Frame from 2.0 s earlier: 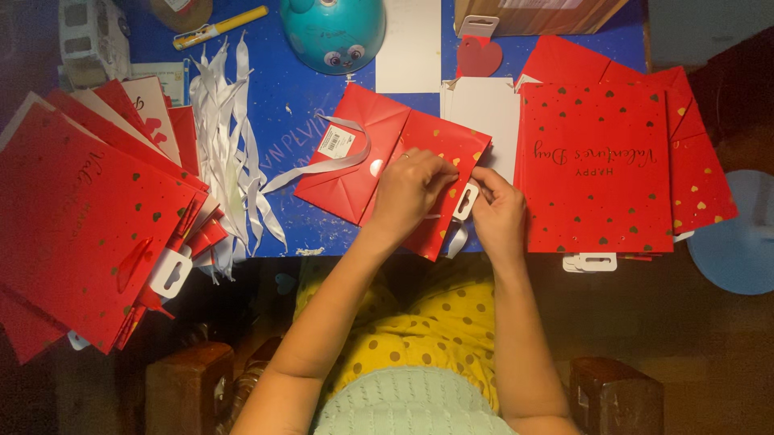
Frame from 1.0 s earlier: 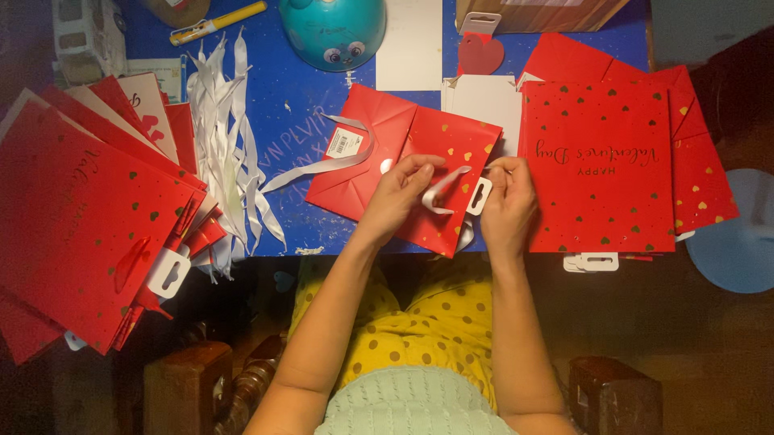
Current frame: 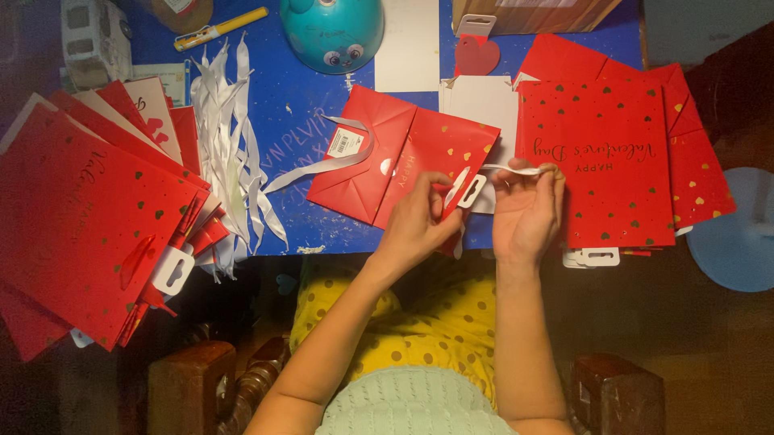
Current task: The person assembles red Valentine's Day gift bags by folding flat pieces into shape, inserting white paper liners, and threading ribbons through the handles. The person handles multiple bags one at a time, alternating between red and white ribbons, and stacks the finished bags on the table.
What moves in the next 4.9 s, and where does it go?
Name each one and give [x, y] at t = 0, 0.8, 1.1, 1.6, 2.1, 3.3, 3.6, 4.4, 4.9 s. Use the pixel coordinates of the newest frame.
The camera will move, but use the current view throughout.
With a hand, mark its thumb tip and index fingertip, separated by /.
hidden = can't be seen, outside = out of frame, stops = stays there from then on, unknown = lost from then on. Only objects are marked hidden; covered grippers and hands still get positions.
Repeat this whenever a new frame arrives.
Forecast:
red Valentine's gift bag: [403, 167] [397, 149] [393, 144] [393, 149] [414, 164] [411, 161] [405, 164] [421, 125] [147, 81]
white ribbon handle: [484, 173] [431, 172] [409, 156] [417, 167] [457, 201] [424, 217] [419, 216] [445, 210] [253, 216]
left hand: [456, 215]/[444, 185] [420, 207]/[408, 199] [396, 189]/[389, 179] [404, 200]/[398, 188] [448, 244]/[453, 233] [364, 173]/[355, 161] [360, 170]/[355, 172] [354, 220]/[333, 215] [268, 301]/[230, 308]
right hand: [554, 172]/[541, 166] [430, 208]/[432, 207] [457, 232]/[434, 216] [429, 226]/[430, 200] [472, 204]/[472, 183] [460, 209]/[463, 179] [449, 208]/[454, 178] [485, 191]/[495, 144] [183, 165]/[115, 145]

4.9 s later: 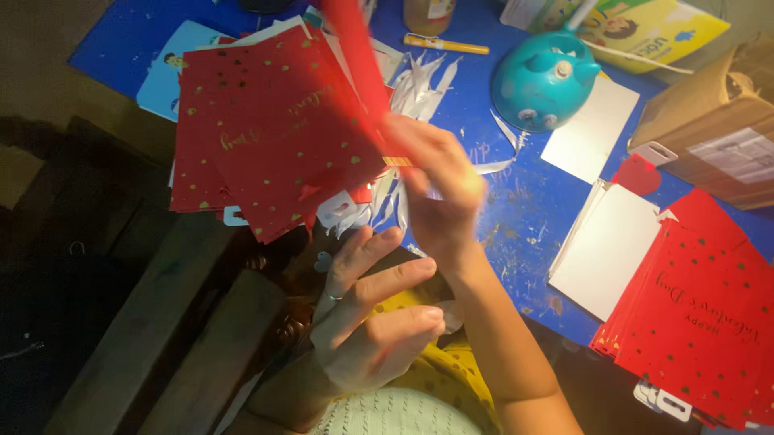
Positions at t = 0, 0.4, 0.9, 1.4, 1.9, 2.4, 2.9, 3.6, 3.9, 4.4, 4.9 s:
red Valentine's gift bag: [360, 66] [286, 130] [243, 140] stops
white ribbon handle: [439, 235] [315, 168] [311, 189] stops
red Valentine's gift bag: [695, 314] [695, 314] [695, 314] [695, 314] [695, 314] [695, 314] [695, 314] [698, 346] [695, 343] [649, 330] [553, 265]
left hand: [441, 318]/[431, 311] [419, 235]/[411, 229] [524, 101]/[523, 101] [551, 49]/[549, 43] [546, 90]/[546, 48] outside outside [668, 402]/[650, 390] [637, 405]/[674, 396] [576, 434]/outside [540, 377]/[568, 307]
right hand: [406, 165]/[396, 132] [394, 209]/[387, 182] [574, 293]/[572, 279] [575, 304]/[571, 290] [577, 311]/[574, 296] [598, 334]/[598, 320] [576, 348]/[631, 333] [565, 374]/[576, 369] [611, 385]/[616, 382] [580, 336]/[587, 329] [502, 278]/[506, 271]

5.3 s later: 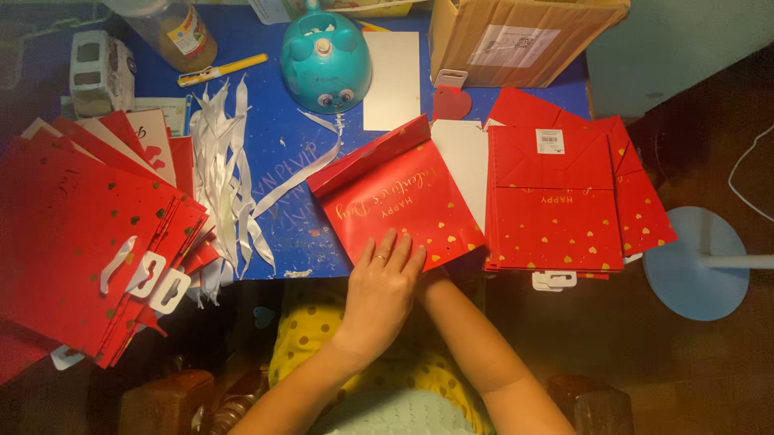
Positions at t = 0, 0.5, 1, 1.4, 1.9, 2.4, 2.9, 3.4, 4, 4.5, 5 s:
red Valentine's gift bag: [399, 203] [380, 191] [397, 209] [403, 206] [390, 216] [386, 218] [389, 201] [391, 151] [381, 131] [386, 129] [374, 107]
left hand: [409, 271]/[417, 243] [410, 282]/[418, 255] [332, 201]/[317, 164] [341, 120]/[341, 117] [329, 46]/[327, 49] [361, 19]/[353, 5] [415, 313]/[434, 250] [366, 215]/[373, 194] [318, 143]/[321, 114] [370, 174]/[378, 141] [387, 166]/[381, 128]
right hand: [381, 246]/[382, 238] [381, 228]/[384, 222] [372, 217]/[375, 211] [376, 227]/[380, 221] [364, 223]/[368, 219] [360, 221]/[366, 219] [368, 229]/[374, 228] [391, 214]/[399, 217] [357, 271]/[359, 203] [398, 203]/[381, 181] [392, 182]/[437, 136]

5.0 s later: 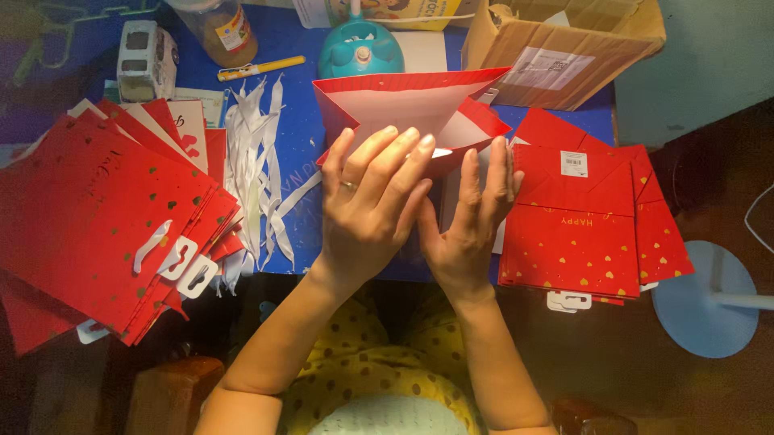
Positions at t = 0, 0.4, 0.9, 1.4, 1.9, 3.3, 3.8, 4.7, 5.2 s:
red Valentine's gift bag: [411, 121] [387, 120] [387, 120] [387, 120] [387, 120] [417, 182] [422, 194] [409, 209] [393, 202]
white paper liner: [466, 199] [466, 199] [466, 199] [486, 191] [490, 187] hidden hidden hidden hidden
left hand: [422, 179]/[424, 143] [436, 212]/[450, 186] [453, 200]/[455, 188] [455, 195]/[460, 185] [484, 192]/[474, 181] [404, 258]/[404, 250] [408, 297]/[405, 294] [398, 308]/[395, 308] [391, 308]/[395, 302]
right hand: [421, 195]/[473, 154] [443, 217]/[484, 182] [447, 223]/[484, 189] [443, 236]/[478, 202] [464, 231]/[495, 202] [440, 168]/[449, 167] [397, 162]/[398, 159] [369, 200]/[364, 189] [364, 217]/[356, 201]

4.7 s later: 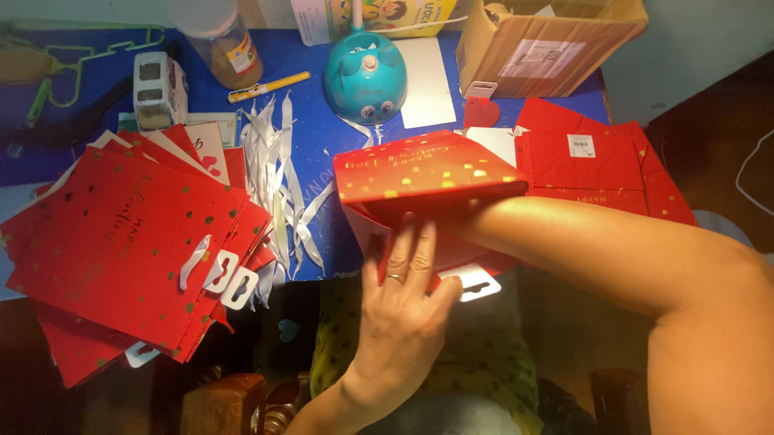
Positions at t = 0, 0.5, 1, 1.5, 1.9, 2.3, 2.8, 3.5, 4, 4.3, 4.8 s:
red Valentine's gift bag: [429, 199] [411, 195] [419, 151] [424, 134] [422, 138] [418, 142] [409, 156] [402, 197] [386, 208] [388, 206] [364, 203]
left hand: [441, 287]/[439, 287] [435, 288]/[437, 281] [399, 198]/[378, 183] [396, 159]/[319, 66] [382, 161]/[336, 99] [389, 165]/[337, 105] [268, 151]/[319, 111] [431, 184]/[428, 160] [429, 196]/[428, 170] [416, 197]/[416, 173] [434, 208]/[427, 176]
right hand: [388, 196]/[381, 187] [386, 212]/[375, 199] [471, 156]/[470, 102] [460, 157]/[495, 85] [458, 162]/[464, 130] [473, 171]/[471, 133] [449, 190]/[470, 133] [501, 155]/[491, 145] [485, 161]/[471, 147] [498, 180]/[487, 163] [482, 228]/[459, 203]

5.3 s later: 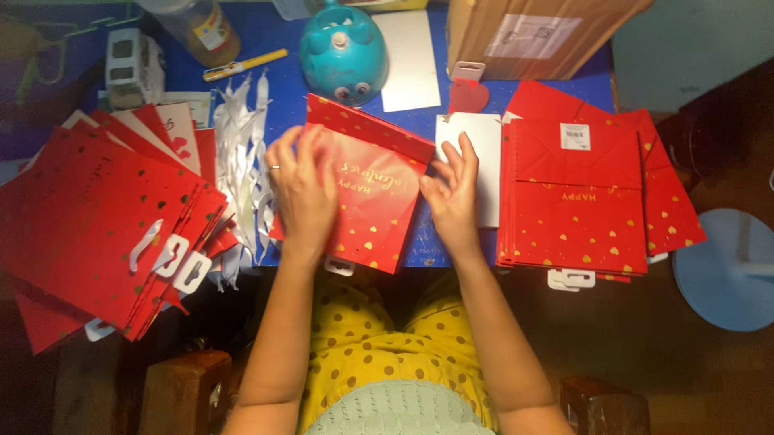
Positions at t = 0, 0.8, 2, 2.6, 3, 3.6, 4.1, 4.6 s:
red Valentine's gift bag: [357, 187] [378, 189] [411, 218] [417, 227] [421, 217] [386, 215] [391, 218] [390, 224]
left hand: [327, 157]/[316, 131] [320, 148]/[332, 118] [359, 185]/[360, 139] [375, 176]/[376, 149] [354, 149]/[362, 129] [341, 174]/[309, 132] [373, 168]/[361, 137] [400, 212]/[372, 169]
right hand: [425, 180]/[464, 138] [440, 161]/[423, 142] [444, 136]/[438, 126] [416, 170]/[407, 144] [414, 181]/[398, 151] [368, 205]/[360, 184] [375, 206]/[369, 178] [399, 169]/[406, 138]

